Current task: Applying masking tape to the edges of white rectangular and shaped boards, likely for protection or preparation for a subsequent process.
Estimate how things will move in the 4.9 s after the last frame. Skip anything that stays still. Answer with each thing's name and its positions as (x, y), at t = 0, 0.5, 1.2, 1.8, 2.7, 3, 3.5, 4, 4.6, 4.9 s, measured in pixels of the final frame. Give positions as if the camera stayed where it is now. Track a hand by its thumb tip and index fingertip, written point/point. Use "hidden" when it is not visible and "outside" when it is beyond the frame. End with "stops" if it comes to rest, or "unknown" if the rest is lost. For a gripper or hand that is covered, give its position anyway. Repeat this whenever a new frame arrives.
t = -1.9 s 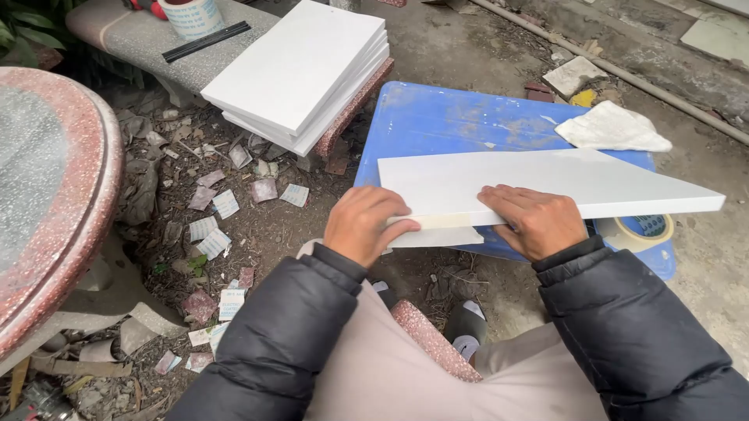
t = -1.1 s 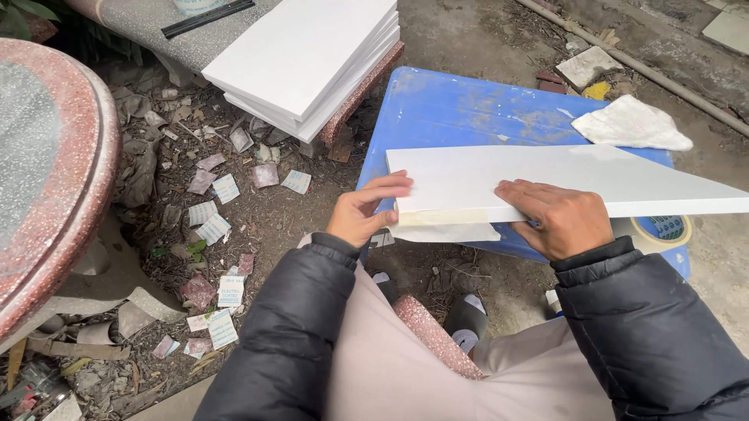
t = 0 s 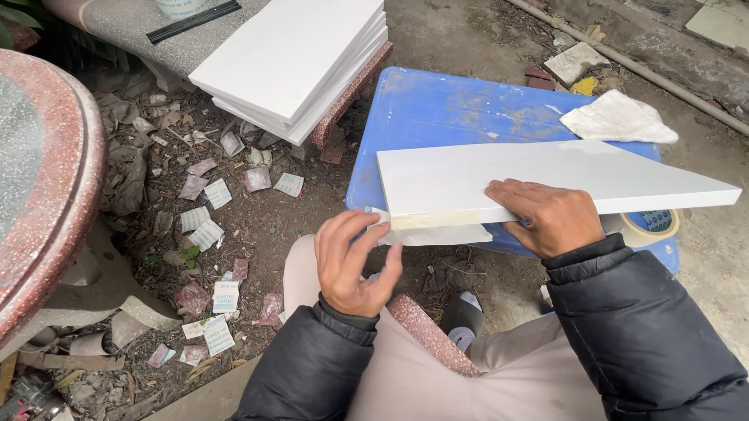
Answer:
white board with angled end: (544, 178) (543, 177) (543, 179) (543, 180) (553, 177) (556, 178) (550, 176) (550, 178) (545, 170) (532, 190)
left hand: (397, 242)/(388, 225) (410, 236)/(387, 218) (395, 258)/(376, 210) (400, 235)/(396, 215) (470, 219)/(474, 217) (480, 214)/(479, 221) (395, 222)/(383, 193) (403, 218)/(400, 199) (404, 212)/(401, 195) (408, 243)/(401, 222)
right hand: (501, 217)/(491, 194) (501, 218)/(491, 195) (502, 221)/(490, 196) (505, 223)/(491, 198) (497, 218)/(487, 194) (499, 219)/(488, 197) (502, 218)/(488, 193) (500, 216)/(490, 192) (483, 214)/(483, 185) (483, 247)/(478, 216)

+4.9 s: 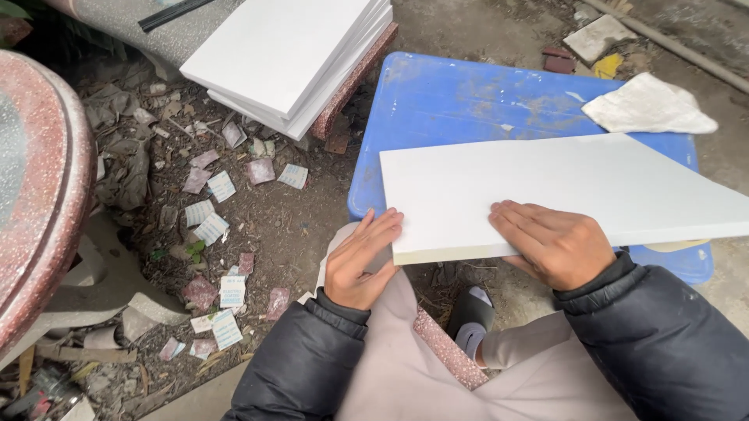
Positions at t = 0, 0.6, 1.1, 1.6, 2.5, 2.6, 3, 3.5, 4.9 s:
white board with angled end: (550, 193) (547, 198) (545, 205) (539, 206) (486, 210) (484, 211) (490, 205) (515, 213) (511, 246)
cream masking tape roll: (676, 244) (676, 244) (676, 244) (676, 244) (676, 244) (676, 244) (671, 219) (660, 202) outside
left hand: (412, 252)/(403, 231) (416, 260)/(399, 252) (385, 255)/(383, 237) (374, 250)/(377, 240) (336, 229)/(307, 212) (331, 230)/(303, 212) (335, 237)/(314, 224) (497, 261)/(461, 206) (463, 260)/(490, 242)
right hand: (494, 256)/(489, 221) (489, 261)/(485, 228) (479, 259)/(474, 229) (546, 238)/(550, 190) (658, 253)/(649, 282) (650, 258)/(642, 289) (664, 243)/(669, 234) (661, 235)/(669, 211) outside

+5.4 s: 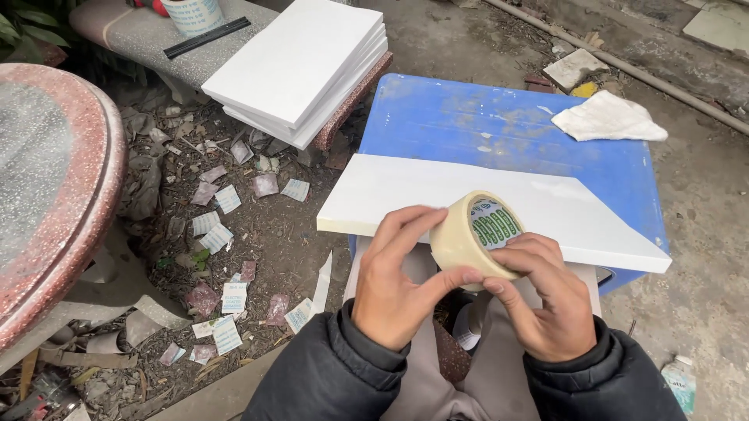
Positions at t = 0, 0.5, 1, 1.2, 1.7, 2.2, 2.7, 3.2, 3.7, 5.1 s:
cream masking tape roll: (477, 240) (466, 245) (457, 254) (474, 258) (491, 283) (562, 249) (574, 209) (605, 173) (680, 171) (686, 138)
long strip of masking tape: hidden hidden hidden (440, 260) (439, 265) (405, 223) (425, 234) (476, 195) (589, 227) (457, 115)
left hand: (472, 269)/(442, 215) (433, 266)/(423, 247) (414, 261)/(417, 260) (429, 263)/(425, 263) (438, 252)/(420, 228) (299, 185)/(272, 180) (323, 229)/(319, 225) (465, 227)/(409, 136) (611, 200)/(607, 200) (436, 134)/(432, 80)
right hand: (491, 283)/(494, 254) (465, 290)/(467, 258) (450, 287)/(459, 256) (460, 276)/(472, 244) (459, 277)/(468, 264) (531, 238)/(566, 260) (549, 223)/(573, 217) (560, 206)/(611, 194) (619, 227)/(695, 207) (673, 152)/(682, 149)

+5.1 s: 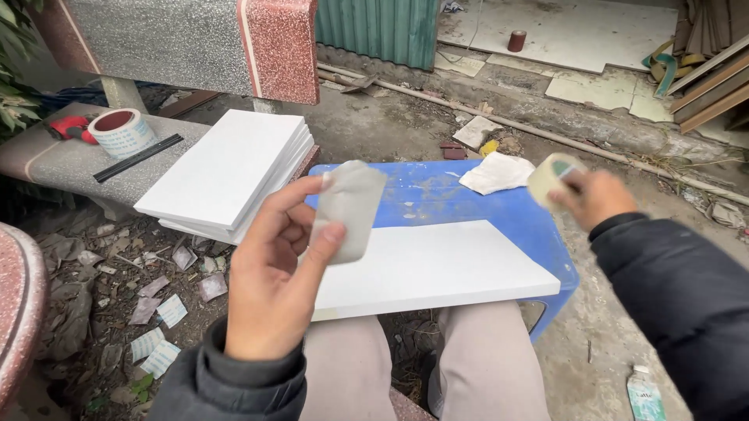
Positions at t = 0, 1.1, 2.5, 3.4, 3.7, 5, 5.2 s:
cream masking tape roll: (558, 181) (528, 233) stops
long strip of masking tape: (349, 210) (413, 367) (403, 313) stops
left hand: (335, 228)/(324, 188) (399, 396)/(418, 310) (322, 313)/(312, 314) (312, 311)/(311, 310) stops
right hand: (551, 194)/(559, 190) (425, 337)/(416, 316) (477, 296)/(485, 292) (483, 291)/(489, 292) stops

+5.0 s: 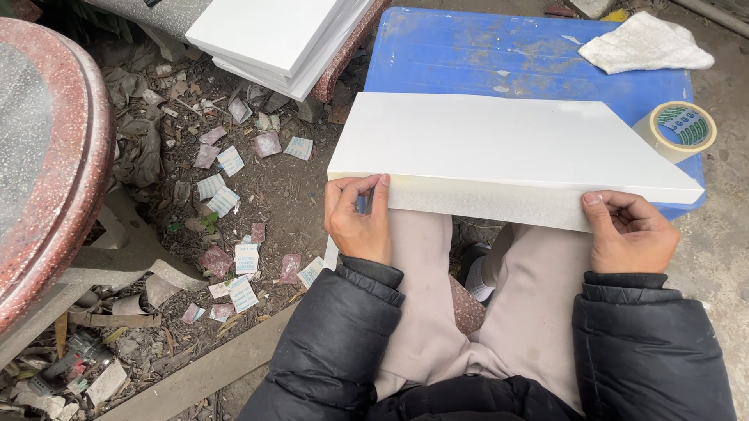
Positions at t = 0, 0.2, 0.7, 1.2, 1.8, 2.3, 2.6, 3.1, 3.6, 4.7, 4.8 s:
long strip of masking tape: (485, 200) (484, 200) (484, 200) (485, 199) (488, 200) (488, 201) (489, 200) (490, 201) (496, 201) (508, 206) (508, 206)
left hand: (382, 177)/(380, 178) (383, 177)/(379, 178) (383, 177)/(379, 178) (380, 175)/(367, 171) (393, 177)/(397, 175) (397, 175)/(398, 176) (405, 175)/(405, 178) (408, 176)/(408, 178) stops
right hand: (588, 193)/(595, 195) (588, 193)/(594, 195) (589, 193)/(596, 195) (590, 193)/(595, 195) (588, 194)/(595, 196) (588, 194)/(593, 196) (588, 193)/(593, 195) (588, 194)/(592, 195) (608, 194)/(613, 199) (638, 202)/(641, 208) (636, 201)/(639, 207)

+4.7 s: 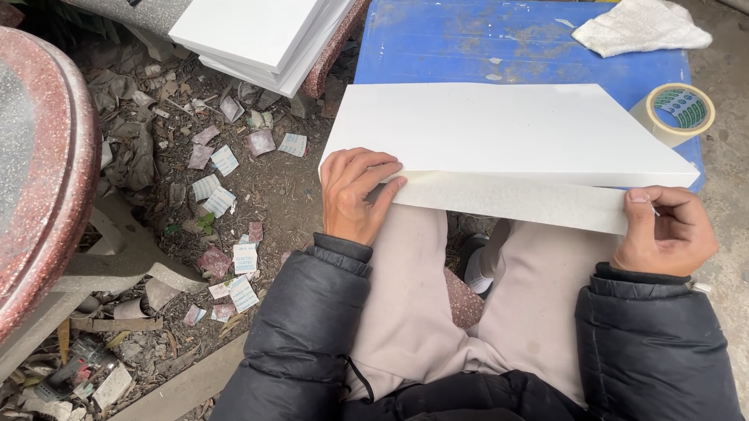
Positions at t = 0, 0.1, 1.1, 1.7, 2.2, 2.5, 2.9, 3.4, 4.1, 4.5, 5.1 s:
left hand: (403, 176)/(400, 169) (403, 175)/(403, 171) (434, 168)/(424, 169) (412, 173)/(405, 169) (418, 171)/(422, 170) (439, 170)/(439, 170) (445, 171)/(444, 171) (445, 170)/(442, 175) (460, 169)/(454, 175) (465, 167)/(458, 176) (443, 169)/(438, 173)
right hand: (636, 189)/(639, 195) (634, 188)/(638, 194) (624, 186)/(628, 190) (624, 186)/(628, 190) (623, 185)/(626, 190) (622, 185)/(625, 189) stops

